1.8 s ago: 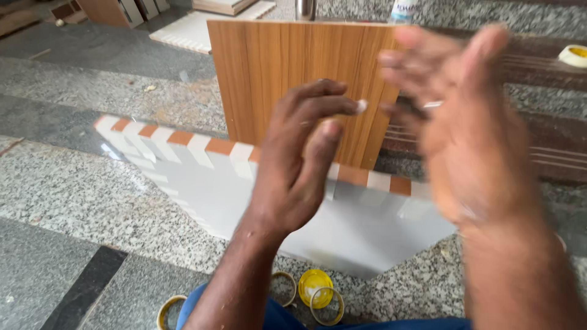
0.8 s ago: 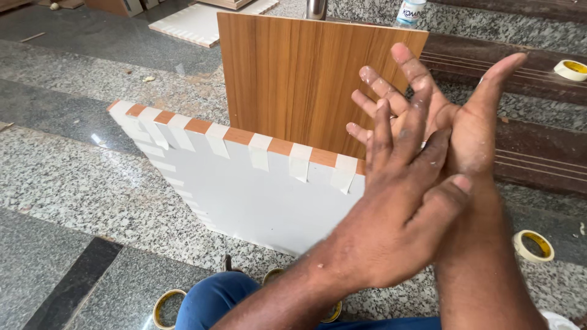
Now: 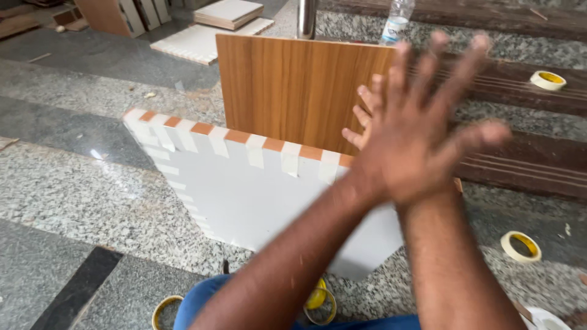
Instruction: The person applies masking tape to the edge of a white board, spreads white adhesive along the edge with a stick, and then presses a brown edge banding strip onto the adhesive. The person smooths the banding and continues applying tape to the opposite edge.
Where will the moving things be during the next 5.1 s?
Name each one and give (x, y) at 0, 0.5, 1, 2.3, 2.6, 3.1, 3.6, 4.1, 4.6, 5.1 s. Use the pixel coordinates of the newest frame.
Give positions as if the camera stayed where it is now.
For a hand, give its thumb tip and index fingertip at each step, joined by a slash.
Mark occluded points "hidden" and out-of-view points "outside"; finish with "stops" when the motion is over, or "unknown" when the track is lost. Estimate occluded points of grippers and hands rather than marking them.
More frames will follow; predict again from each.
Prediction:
white laminated plywood board: (266, 192) (266, 192) (266, 192) (290, 185) (285, 182) (287, 193) (287, 193) (288, 191) (280, 189) (284, 193)
masking tape roll with yellow core: hidden hidden hidden (393, 239) (423, 213) (421, 220) (438, 221) (419, 238) stops
left hand: (487, 133)/(465, 54) (495, 91)/(461, 19) (468, 245)/(417, 154) (398, 270)/(392, 247) (436, 251)/(438, 213) (430, 223)/(429, 250) (442, 222)/(443, 246) (417, 216)/(424, 241) (416, 212)/(422, 237) (417, 211)/(422, 237)
right hand: (458, 105)/(390, 76) (457, 111)/(408, 79) (477, 89)/(402, 77) (465, 148)/(439, 156) (453, 200)/(428, 182) (441, 146)/(438, 172) (429, 156)/(426, 161) (420, 173)/(395, 179) (450, 138)/(415, 163) (421, 191)/(418, 179)

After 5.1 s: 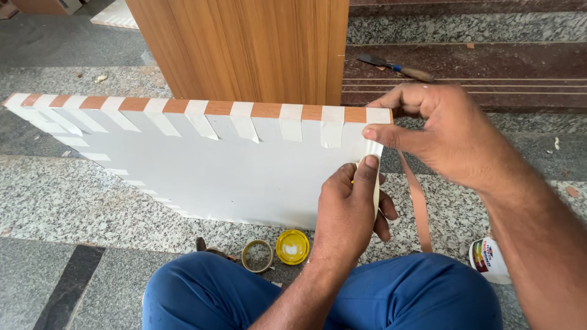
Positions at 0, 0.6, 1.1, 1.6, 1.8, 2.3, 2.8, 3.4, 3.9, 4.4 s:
white laminated plywood board: (225, 163) (226, 165) (223, 162) (223, 161) (224, 164) (239, 168) (221, 160) (208, 96) (280, 127) (288, 156)
masking tape roll with yellow core: (371, 188) (372, 194) (350, 233) (133, 307) (143, 286) hidden hidden (125, 298) hidden hidden
brown edge banding strip: (418, 202) (418, 202) (418, 202) (418, 202) (418, 202) (431, 200) (424, 208) (441, 48) (331, 44) (328, 83)
left hand: (371, 157)/(384, 183) (370, 157)/(384, 186) (349, 207)/(363, 218) (143, 279)/(126, 304) (137, 260)/(121, 266) (331, 168)/(304, 119) (333, 158)/(299, 125) outside (142, 93)/(145, 84) (168, 110)/(177, 104)
right hand: (373, 134)/(371, 121) (370, 148)/(370, 138) (364, 149)/(365, 132) (363, 168)/(368, 153) (362, 189)/(366, 173) (412, 226)/(416, 220) (316, 220)/(339, 196) (399, 119)/(429, 87) (418, 102)/(436, 66) (416, 128)/(439, 108)

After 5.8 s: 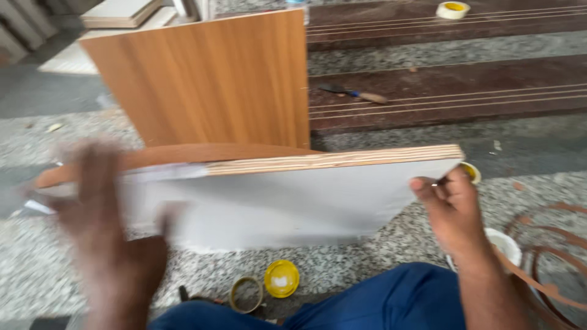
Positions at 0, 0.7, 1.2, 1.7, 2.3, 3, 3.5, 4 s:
white laminated plywood board: (252, 202) (255, 191) (287, 191) (288, 190) (284, 187) (285, 181) (250, 178) (256, 180)
brown edge banding strip: (211, 152) (211, 152) (211, 152) (523, 252) (445, 228) (415, 263) stops
white adhesive jar: (500, 249) (500, 249) (500, 249) (500, 249) (486, 250) (418, 252) (398, 252) (386, 270)
glue-coated spreading stick: (478, 238) (478, 238) (478, 238) (478, 238) (477, 238) (395, 252) (384, 259) (368, 269)
left hand: (179, 212)/(118, 162) (426, 178)/(368, 118) (447, 168)/(444, 111) (402, 171)/(390, 115) (402, 167)/(387, 121) (416, 160)/(401, 98) (453, 125)/(413, 79) (445, 115)/(406, 67)
right hand: (416, 180)/(418, 168) (396, 161)/(402, 137) (402, 209)/(402, 187) (537, 283)/(539, 271) (513, 232)/(490, 235) (416, 261)/(413, 243) (395, 271)/(407, 238) (400, 294)/(386, 247)

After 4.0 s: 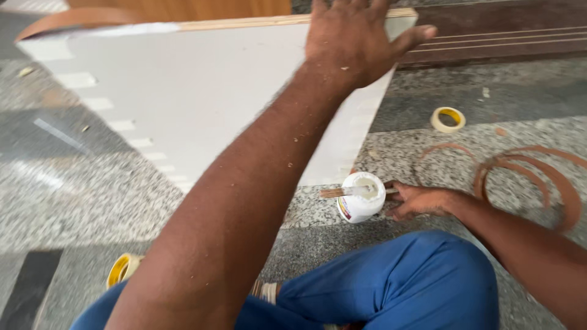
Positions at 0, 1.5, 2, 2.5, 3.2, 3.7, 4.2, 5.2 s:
white laminated plywood board: (229, 96) (246, 102) (250, 103) (250, 104) (251, 109) (252, 115) (269, 122) (269, 125)
white adhesive jar: (361, 197) (319, 211) stops
glue-coated spreading stick: (343, 192) hidden (294, 216) (285, 246) (294, 239) (287, 207) (169, 57) (164, 80)
left hand: (427, 32)/outside (307, 218)/(311, 209) (274, 230)/(273, 229) (264, 271)/(261, 269) (270, 269)/(270, 266) (271, 252)/(271, 248) (172, 129)/(155, 105) (119, 135)/(112, 109)
right hand: (376, 224)/(367, 186) (376, 97)/(374, 88) (379, 99)/(375, 87) (373, 97)/(374, 83) (360, 110)/(362, 99) (355, 113)/(363, 92) (357, 115)/(364, 100) (353, 119)/(359, 106)

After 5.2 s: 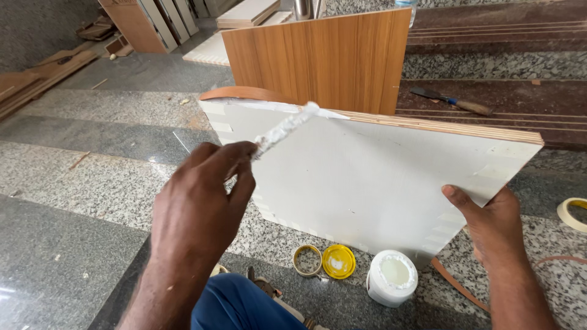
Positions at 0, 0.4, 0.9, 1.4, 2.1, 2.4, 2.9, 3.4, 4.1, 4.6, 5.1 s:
white laminated plywood board: (358, 179) (357, 176) (357, 178) (355, 179) (354, 182) (348, 181) (349, 184) (349, 186) (352, 185) (344, 184) (341, 182)
glue-coated spreading stick: (283, 130) (276, 111) (347, 147) (332, 173) (310, 167) (304, 165) (275, 141) (322, 125) (332, 144) (392, 173) (392, 151)
left hand: (247, 170)/(246, 149) (248, 159)/(245, 143) (299, 201)/(301, 181) (307, 209)/(322, 202) (289, 217)/(298, 201) (282, 221)/(291, 207) (252, 194)/(248, 178) (302, 179)/(297, 165) (316, 192)/(311, 182) (354, 231)/(348, 211) (364, 201)/(359, 190)
right hand: (448, 191)/(457, 178) (447, 191)/(457, 178) (445, 192)/(454, 179) (440, 197)/(452, 180) (416, 176)/(446, 125) (384, 163)/(385, 142) (479, 167)/(549, 128) (449, 193)/(528, 134) (445, 186)/(516, 140) (444, 185)/(514, 140) (442, 184)/(509, 138)

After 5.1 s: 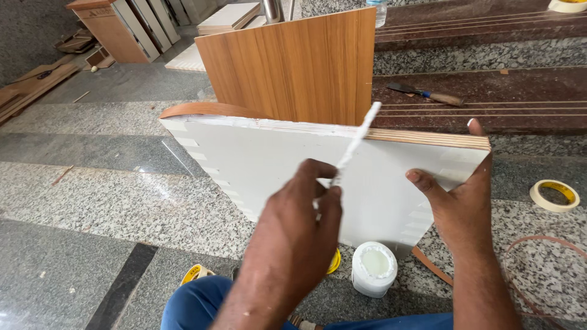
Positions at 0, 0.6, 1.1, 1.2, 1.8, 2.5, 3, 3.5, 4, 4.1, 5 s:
white laminated plywood board: (316, 179) (314, 182) (308, 174) (309, 176) (306, 173) (300, 175) (304, 171) (295, 173) (289, 172) (292, 172) (284, 172)
glue-coated spreading stick: (356, 144) (334, 135) (384, 147) (364, 130) (450, 151) (448, 164) (395, 119) (472, 155) (449, 157) (485, 160) (470, 148)
left hand: (332, 194)/(329, 184) (317, 211)/(308, 193) (348, 197)/(340, 187) (332, 173)/(325, 169) (408, 214)/(399, 199) (409, 231)/(399, 207) (376, 164)/(363, 141) (428, 222)/(419, 190) (414, 214)/(401, 192) (437, 222)/(423, 196) (452, 196)/(433, 174)
right hand: (410, 174)/(471, 126) (407, 176)/(464, 131) (402, 178)/(457, 135) (405, 177)/(457, 133) (402, 179)/(468, 135) (390, 179)/(465, 135) (396, 180)/(463, 135) (462, 174)/(455, 143) (402, 183)/(461, 144) (403, 181)/(466, 137) (432, 177)/(468, 144)

